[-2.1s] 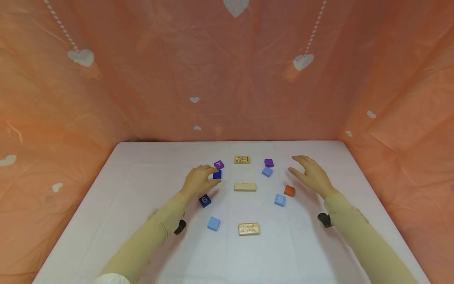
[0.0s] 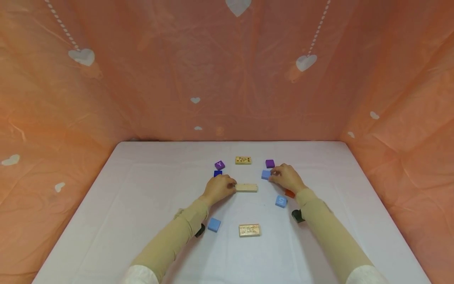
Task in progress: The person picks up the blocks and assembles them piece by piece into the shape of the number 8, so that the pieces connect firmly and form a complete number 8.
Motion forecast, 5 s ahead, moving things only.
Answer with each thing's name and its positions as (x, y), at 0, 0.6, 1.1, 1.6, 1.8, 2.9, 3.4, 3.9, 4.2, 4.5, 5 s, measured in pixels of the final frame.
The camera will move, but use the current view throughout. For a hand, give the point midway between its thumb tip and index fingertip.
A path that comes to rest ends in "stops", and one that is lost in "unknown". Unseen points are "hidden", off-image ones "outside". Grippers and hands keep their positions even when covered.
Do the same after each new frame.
plain light blue square tile: (266, 174) (263, 179) (260, 180) stops
light blue tile marked 5: (282, 201) (282, 201) (282, 201) (282, 201) (282, 201) (282, 201) (281, 201) (275, 200) (269, 198) (265, 197) (262, 196)
right hand: (267, 176) (264, 179) (261, 181) (261, 182) (261, 181) (282, 202) (283, 205) (276, 201) (271, 199) (266, 198) (263, 196)

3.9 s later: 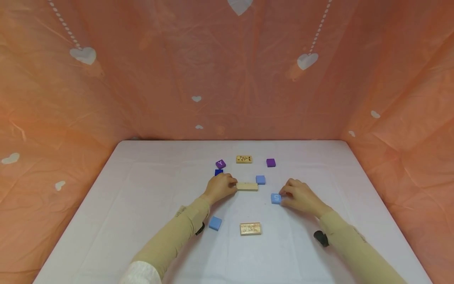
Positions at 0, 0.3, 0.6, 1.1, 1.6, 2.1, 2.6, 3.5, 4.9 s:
light blue tile marked 5: (276, 199) (270, 197) (266, 196) (263, 195) stops
left hand: (234, 186) (234, 186) (235, 186) (234, 187) (234, 186) (234, 187) (233, 187) (214, 175) (219, 178)
right hand: (277, 199) (272, 198) (267, 197) stops

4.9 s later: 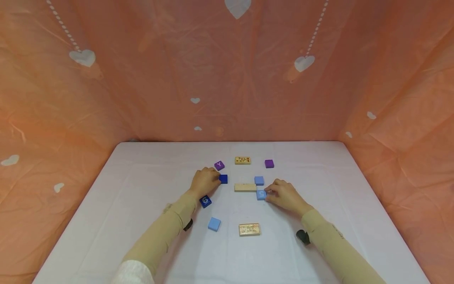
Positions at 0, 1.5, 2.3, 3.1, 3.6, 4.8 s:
dark blue tile marked 6: (205, 201) (205, 201) (205, 201) (206, 200) (207, 200) (226, 195)
left hand: (218, 179) (224, 181) (215, 189) (200, 203) (201, 202) (221, 196)

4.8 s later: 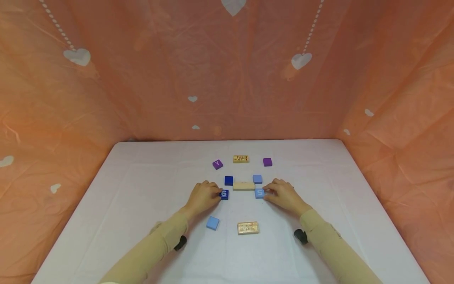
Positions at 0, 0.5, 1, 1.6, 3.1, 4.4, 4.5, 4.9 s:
right hand: (260, 194) (261, 194) (261, 194) (261, 194) (265, 179) (268, 160) stops

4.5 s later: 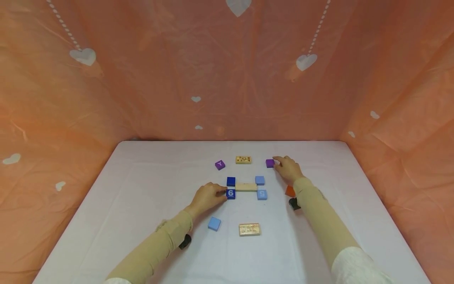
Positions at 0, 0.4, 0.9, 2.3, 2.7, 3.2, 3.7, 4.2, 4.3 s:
plain purple square tile: (270, 163) (268, 165) (260, 168) (255, 171) stops
left hand: (224, 194) (224, 194) (224, 194) (224, 194) (224, 194) (221, 193) (215, 179) (212, 166) (213, 165)
right hand: (271, 162) (269, 163) (261, 166) (255, 169) stops

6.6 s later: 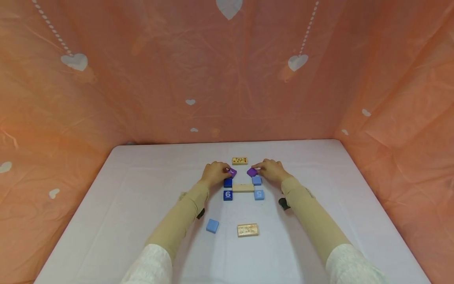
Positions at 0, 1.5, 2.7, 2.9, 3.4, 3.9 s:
right hand: (252, 170) (252, 170) (245, 165) (244, 165) (243, 165) (247, 167)

